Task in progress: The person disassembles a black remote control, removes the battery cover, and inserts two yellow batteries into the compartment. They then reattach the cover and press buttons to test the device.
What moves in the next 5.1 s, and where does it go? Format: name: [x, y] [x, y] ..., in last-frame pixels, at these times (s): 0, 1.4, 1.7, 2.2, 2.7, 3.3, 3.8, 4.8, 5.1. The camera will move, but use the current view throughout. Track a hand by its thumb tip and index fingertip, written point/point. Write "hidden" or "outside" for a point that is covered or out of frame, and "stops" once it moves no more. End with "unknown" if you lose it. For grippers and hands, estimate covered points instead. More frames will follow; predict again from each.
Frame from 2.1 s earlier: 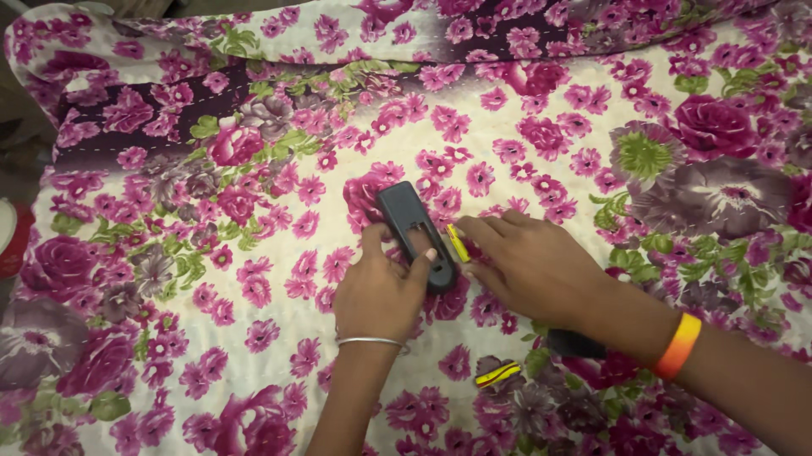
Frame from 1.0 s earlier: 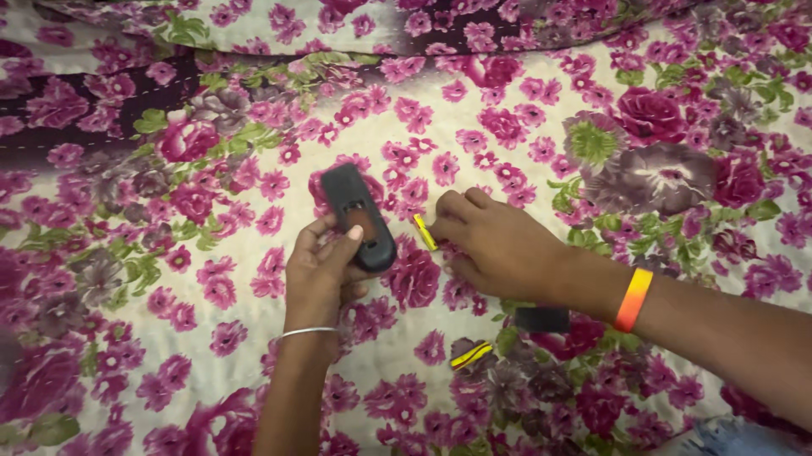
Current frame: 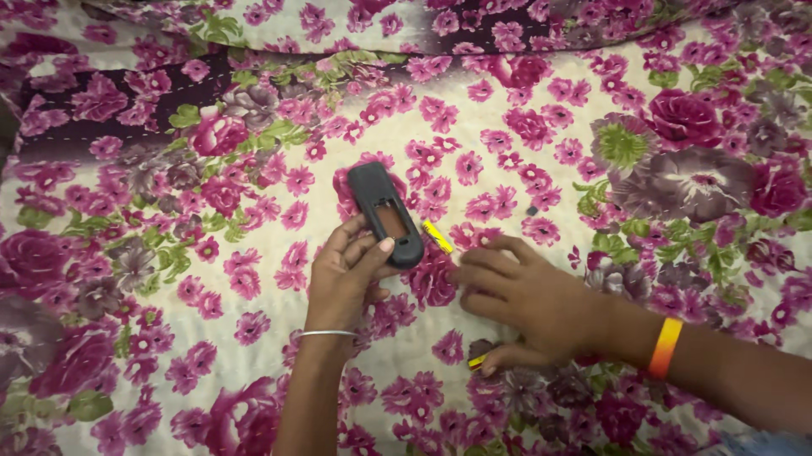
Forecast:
black remote control: [384, 214] [390, 214] [393, 213] [398, 213] [422, 231] [427, 232] stops
yellow battery: [436, 236] [438, 231] [437, 228] [445, 231] [450, 221] [448, 231] [443, 219] [444, 230] [432, 222]
yellow battery: [481, 360] [429, 267] [429, 267] [429, 267] hidden hidden hidden hidden hidden
left hand: [387, 244]/[371, 218] [386, 238]/[378, 219] [394, 238]/[380, 217] [402, 227]/[379, 220] [425, 244]/[403, 235] [426, 243]/[419, 258] [430, 259]/[422, 233] [412, 234]/[409, 217] [471, 282]/[386, 218]
right hand: [484, 370]/[467, 303] [451, 254]/[450, 237] [452, 246]/[453, 234] [457, 241]/[453, 237] [460, 239]/[462, 231] [463, 240]/[460, 230] [465, 213]/[452, 203] [437, 223]/[424, 183] [431, 213]/[422, 202]

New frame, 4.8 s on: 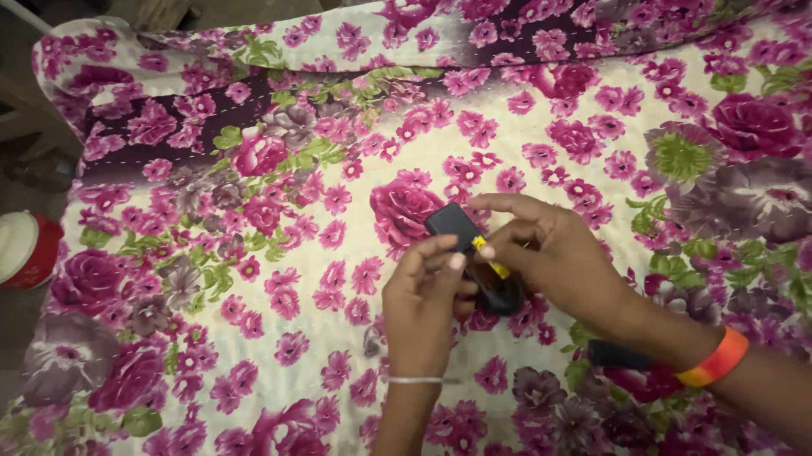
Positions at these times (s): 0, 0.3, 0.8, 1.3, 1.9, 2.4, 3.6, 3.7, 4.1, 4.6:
yellow battery: [491, 257] [478, 248] [481, 256] [479, 261] [478, 263] [479, 272] [474, 267] [473, 268] [477, 271] [475, 278]
left hand: [458, 262]/[454, 244] [523, 314]/[430, 246] [507, 316]/[438, 222] [514, 315]/[439, 227] [512, 321]/[438, 226] [515, 322]/[437, 232] [501, 313]/[436, 228] [500, 315]/[436, 232] [504, 318]/[434, 231] [506, 322]/[435, 236]
right hand: [485, 250]/[470, 208] [477, 240]/[468, 228] [479, 246]/[476, 236] [479, 248]/[474, 239] [474, 251]/[473, 243] [483, 252]/[478, 245] [500, 297]/[475, 271] [500, 300]/[474, 272] [512, 319]/[481, 279] [508, 313]/[486, 281]

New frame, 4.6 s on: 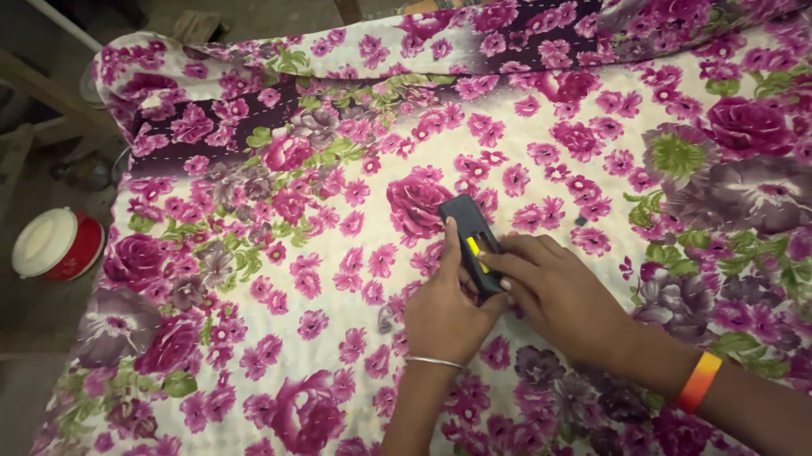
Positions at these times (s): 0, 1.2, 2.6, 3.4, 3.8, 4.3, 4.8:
left hand: [506, 296]/[444, 218] [479, 251]/[477, 259] [479, 256]/[477, 263] [480, 254]/[477, 259] [481, 253]/[478, 259] [475, 254]/[477, 257] [470, 246]/[476, 255]
right hand: [508, 287]/[489, 258] [504, 279]/[487, 248] [498, 283]/[493, 250] [501, 281]/[496, 248] [502, 281]/[495, 247] [501, 278]/[495, 244] [493, 274]/[486, 243]

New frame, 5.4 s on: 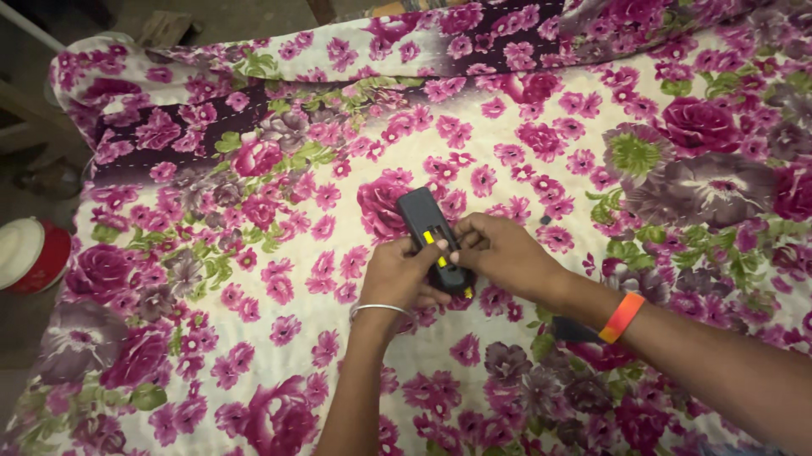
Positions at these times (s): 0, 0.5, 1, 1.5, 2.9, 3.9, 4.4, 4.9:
black remote control: [436, 241] [435, 241] [437, 240] [437, 241] [467, 229] [467, 244] stops
left hand: [443, 244]/[445, 255] [441, 249]/[446, 250] [440, 249]/[445, 247] [442, 250]/[448, 249] [464, 254]/[456, 246] [446, 226]/[448, 224] stops
right hand: [453, 257]/[449, 245] [455, 255]/[452, 248] [458, 255]/[452, 247] [457, 257]/[452, 250] [483, 236]/[460, 234] [480, 250]/[457, 245] stops

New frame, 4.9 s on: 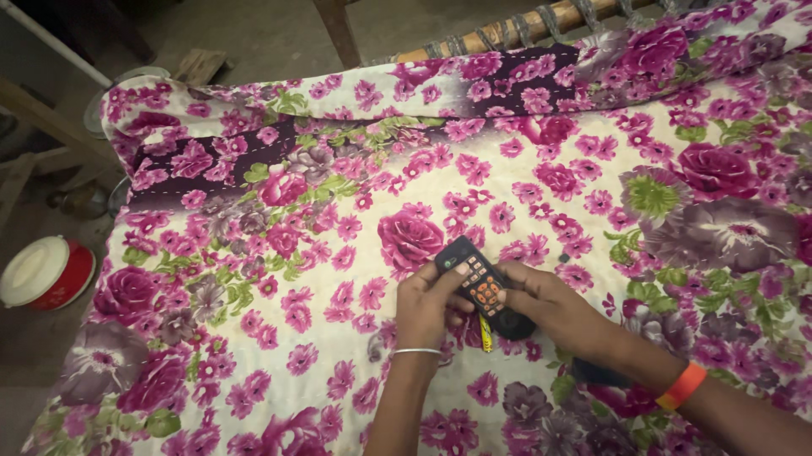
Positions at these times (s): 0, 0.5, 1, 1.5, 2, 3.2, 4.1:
black remote control: [485, 288] [481, 284] [470, 294] [458, 296] [443, 285] [452, 294] [455, 296]
yellow battery: hidden hidden hidden [457, 306] [442, 300] [449, 303] [451, 302]
yellow battery: [486, 334] [486, 334] [486, 334] [486, 328] [487, 321] [493, 308] [494, 310]
left hand: [462, 267]/[468, 264] [468, 267]/[471, 267] [462, 273]/[470, 276] [436, 271]/[454, 272] [441, 277]/[442, 257] [456, 294]/[445, 250] [461, 295]/[441, 250]
right hand: [499, 296]/[477, 286] [505, 280]/[482, 272] [490, 300]/[475, 269] [494, 294]/[472, 281] [482, 333]/[472, 302] [490, 310]/[478, 293] [489, 311]/[478, 299]

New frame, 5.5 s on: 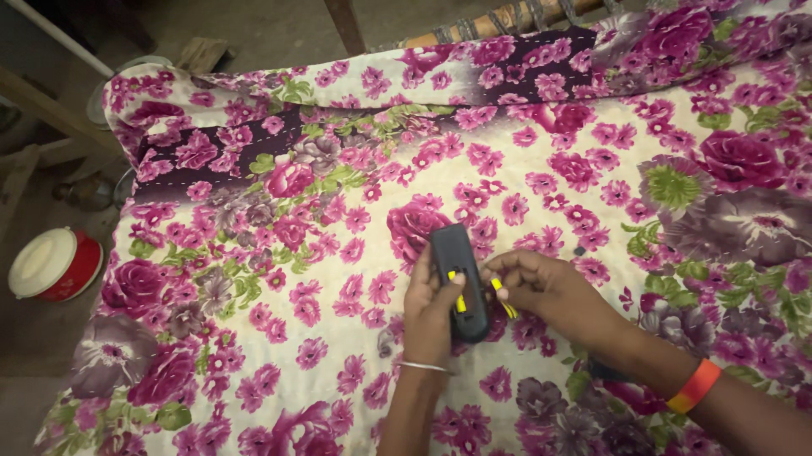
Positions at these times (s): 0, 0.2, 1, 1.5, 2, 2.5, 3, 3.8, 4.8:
black remote control: [459, 282] [462, 282] [471, 285] [475, 289] stops
yellow battery: [457, 291] [464, 290] [470, 294] stops
yellow battery: [504, 298] [506, 298] [505, 301] [508, 301] [506, 299] [508, 301] [510, 305] [508, 304] [511, 278]
left hand: [461, 277]/[444, 236] [457, 289]/[447, 252] [464, 284]/[454, 251] [465, 289]/[458, 260] [475, 297]/[464, 268] [482, 290]/[466, 265] [481, 288]/[468, 265] [479, 293]/[463, 261] [474, 304]/[465, 261]
right hand: [502, 296]/[485, 274] [501, 291]/[485, 276] [502, 299]/[492, 281] [506, 299]/[496, 281] [503, 299]/[492, 281] [506, 298]/[492, 282] [506, 305]/[496, 289] [505, 304]/[495, 288] [519, 269]/[505, 264]

